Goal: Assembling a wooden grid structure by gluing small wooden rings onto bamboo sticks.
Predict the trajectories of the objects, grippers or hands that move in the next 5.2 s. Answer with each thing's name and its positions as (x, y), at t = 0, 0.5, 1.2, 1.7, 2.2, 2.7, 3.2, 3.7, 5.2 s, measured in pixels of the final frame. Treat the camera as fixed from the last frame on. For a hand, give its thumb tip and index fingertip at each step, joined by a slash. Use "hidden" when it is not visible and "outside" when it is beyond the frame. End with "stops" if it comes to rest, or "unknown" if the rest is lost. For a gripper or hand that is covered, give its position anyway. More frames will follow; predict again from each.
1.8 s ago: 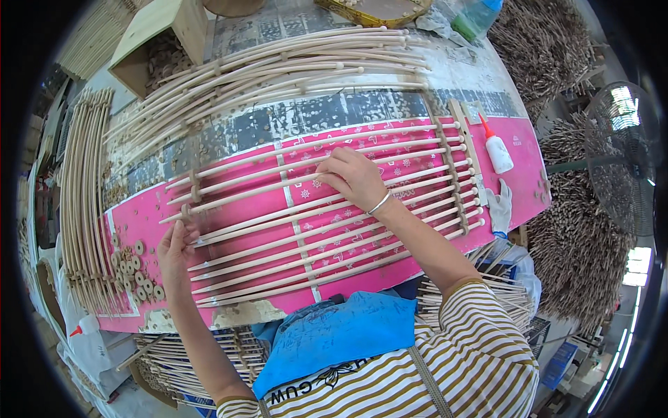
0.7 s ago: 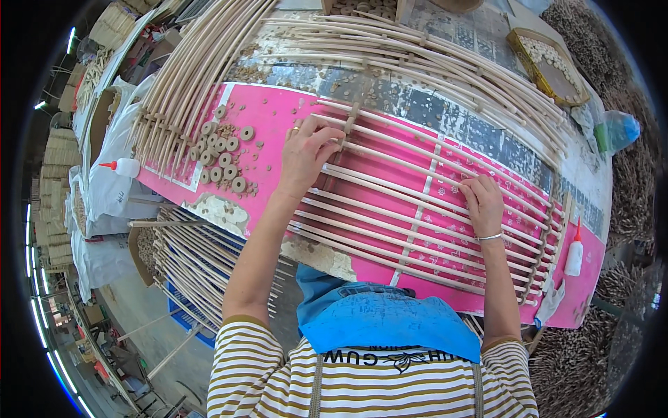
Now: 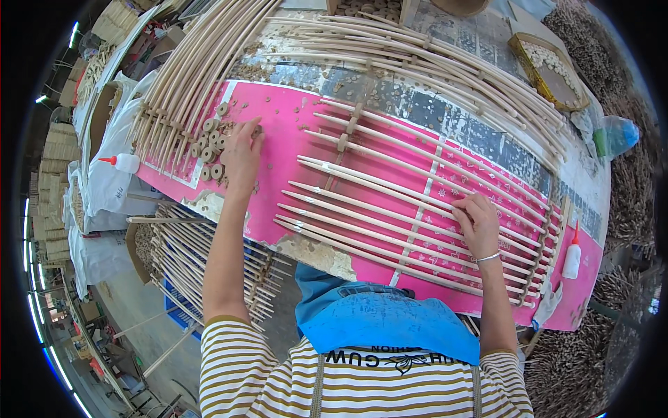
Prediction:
pointed bamboo stick: (428, 200) (425, 193) (420, 186) (424, 188) (425, 186) (426, 186) (429, 191) stops
pointed bamboo stick: (426, 207) (426, 207) (426, 207) (426, 207) (426, 207) (426, 207) (418, 224) (421, 206) (419, 199)
small wooden ring: (256, 130) (290, 144) (311, 149) (325, 155) (335, 153) (338, 150) (337, 156) stops
small wooden ring: hidden hidden hidden hidden hidden hidden hidden (237, 183) (312, 164)
left hand: (261, 135)/(259, 118) (287, 142)/(290, 131) (315, 142)/(294, 121) (330, 148)/(293, 122) (327, 154)/(303, 123) (331, 162)/(335, 139) (253, 155)/(242, 139) (246, 184)/(237, 175) (301, 161)/(294, 141)
right hand: (458, 210)/(459, 204) (459, 207)/(461, 205) (461, 206)/(463, 202) (460, 206)/(464, 201) (459, 200)/(461, 197) (456, 199)/(458, 195) (456, 214)/(461, 204) (444, 218)/(447, 211) (451, 215)/(452, 208)

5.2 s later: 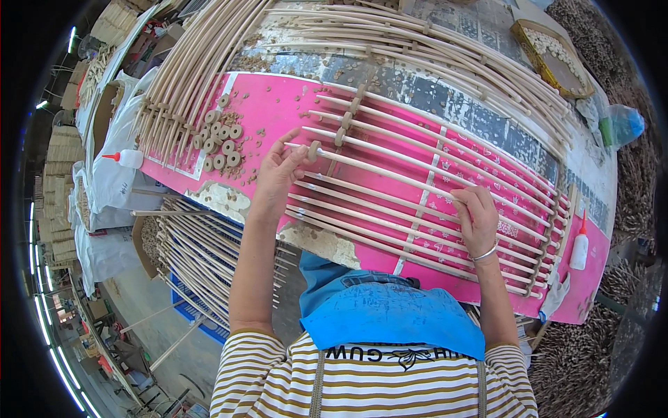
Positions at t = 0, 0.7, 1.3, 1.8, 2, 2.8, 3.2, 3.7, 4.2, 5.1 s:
pointed bamboo stick: (423, 184) (426, 187) (431, 184) (463, 189) (452, 189) (418, 199) stops
pointed bamboo stick: (424, 209) (424, 209) (424, 209) (424, 209) (424, 209) (422, 210) (420, 204) (416, 205) (419, 204) (408, 224)
small wooden ring: (314, 152) (328, 155) (344, 153) (385, 150) (363, 158) hidden hidden hidden hidden (319, 173)
small wooden ring: hidden hidden hidden hidden hidden (230, 157) (277, 156) (304, 163) (317, 167) hidden
left hand: (303, 148)/(295, 129) (319, 153)/(288, 127) (328, 167)/(330, 147) (323, 161)/(327, 142) (308, 165)/(312, 146) (240, 160)/(230, 149) (274, 160)/(278, 151) (299, 164)/(285, 144) (314, 172)/(276, 139) (232, 158)/(229, 146)
right hand: (456, 201)/(457, 194) (449, 199)/(455, 195) (446, 194)/(451, 190) (440, 192)/(446, 190) (432, 191)/(437, 189) (445, 220)/(449, 213) (451, 217)/(455, 213) stops

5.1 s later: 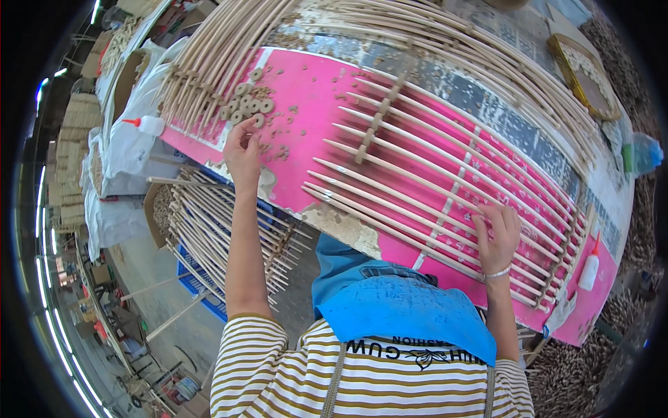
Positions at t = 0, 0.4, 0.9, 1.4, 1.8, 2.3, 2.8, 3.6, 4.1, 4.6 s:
pointed bamboo stick: (440, 228) (442, 228) (441, 210) (436, 211) (437, 210) (438, 211) (440, 211) (447, 211) stops
pointed bamboo stick: (435, 241) (435, 241) (435, 241) (435, 241) (435, 241) (435, 241) (435, 241) (436, 226) stops
small wooden ring: hidden (248, 128) (302, 139) (321, 158) (334, 164) (343, 169) (345, 171) (352, 169) stops
small wooden ring: hidden hidden hidden hidden hidden hidden hidden (242, 134) (234, 135) (298, 163)
left hand: (258, 133)/(255, 120) (261, 126)/(248, 117) (299, 145)/(303, 137) (317, 161)/(321, 159) (332, 168)/(333, 168) (341, 172)/(340, 176) (340, 183)/(344, 160) (250, 135)/(240, 128) (245, 137)/(234, 129) (291, 165)/(300, 162)
right hand: (475, 217)/(482, 210) (463, 229)/(468, 223) (470, 229)/(474, 223) (468, 230)/(472, 224) (467, 227)/(473, 222) (466, 226)/(472, 222) (463, 223)/(469, 220) (454, 237)/(459, 227) stops

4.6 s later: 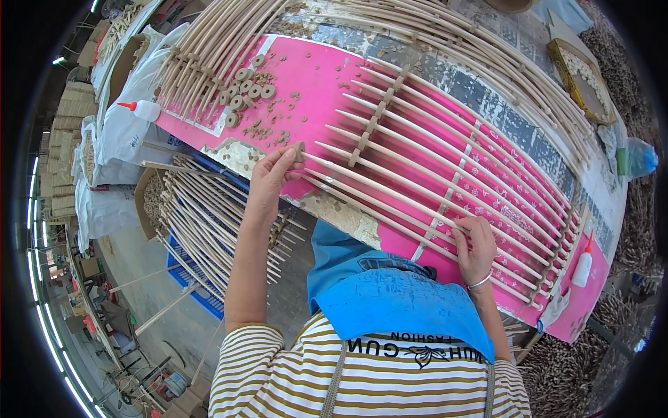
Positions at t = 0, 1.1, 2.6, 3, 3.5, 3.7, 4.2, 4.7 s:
white glue bottle with red nozzle: (582, 268) hidden (590, 238) (402, 193) (386, 185) (390, 187) (483, 174) (582, 266)
pointed bamboo stick: (435, 216) (429, 214) (435, 213) (410, 200) (392, 188) (393, 190) (433, 216) (433, 217)
small wooden ring: (299, 149) (331, 170) (323, 155) (327, 159) (331, 160) (329, 160) (313, 161) (290, 147)
left hand: (292, 151)/(301, 149) (325, 170)/(330, 171) (308, 147)/(320, 146) (313, 147)/(325, 153) (318, 150)/(331, 156) (317, 150)/(330, 156) (303, 157)/(310, 154) (277, 140)/(289, 137)
right hand: (455, 230)/(460, 224) (454, 230)/(460, 225) (575, 254)/(584, 244) (427, 215)/(430, 173) (424, 204)/(418, 165) (425, 203)/(421, 167) (470, 200)/(493, 167) (576, 267)/(584, 274)

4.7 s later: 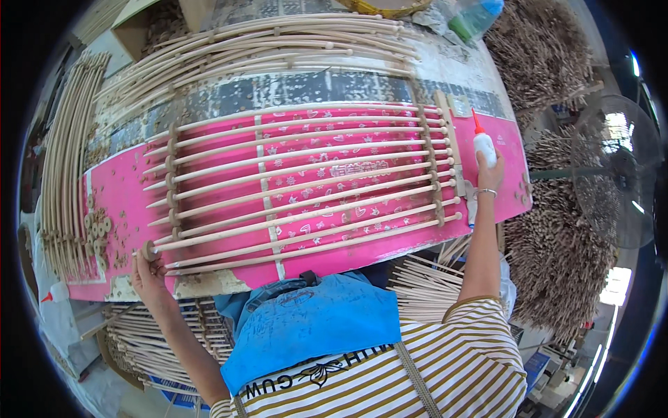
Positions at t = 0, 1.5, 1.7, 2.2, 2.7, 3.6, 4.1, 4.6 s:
small wooden ring: (149, 251) (189, 239) (180, 255) (182, 253) (186, 249) (176, 253) (186, 249) (183, 250)
left hand: (137, 253)/(144, 243) (172, 267)/(166, 265) (191, 265)/(175, 242) (181, 262)/(172, 248) (184, 254)/(177, 241) (176, 266)/(169, 249) (190, 257)/(180, 242) (166, 252)/(159, 241)
right hand: (480, 152)/(495, 151) (337, 216)/(340, 212) (336, 218)/(341, 214) (321, 225)/(325, 219) (321, 223)/(325, 214) (311, 227)/(314, 217) (335, 218)/(337, 210) (335, 231)/(333, 223)

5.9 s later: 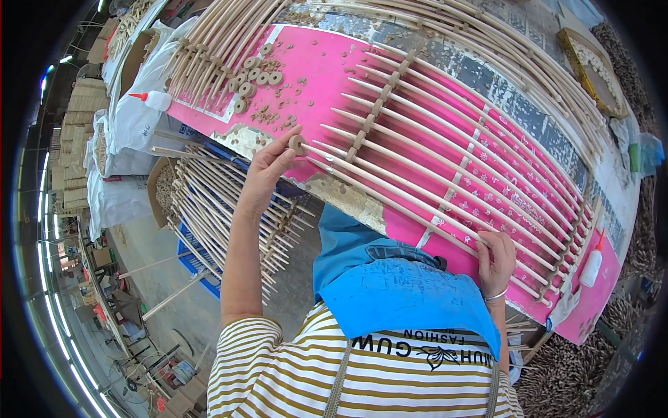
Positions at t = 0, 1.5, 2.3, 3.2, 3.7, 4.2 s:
pointed bamboo stick: (435, 213) (426, 222) (428, 225) (458, 204) (445, 184) (446, 182)
small wooden ring: (296, 145) (329, 171) (311, 166) (353, 144) (347, 139) (346, 139)
left hand: (295, 150)/(298, 128) (329, 177)/(298, 124) (311, 162)/(293, 127) (283, 129)/(272, 101) (300, 149)/(282, 120) (273, 131)/(260, 112)
right hand: (480, 242)/(483, 235) (470, 247)/(476, 245) (453, 238)/(461, 233) (475, 212)/(483, 207) (486, 208)/(491, 201) (485, 208)/(492, 195)

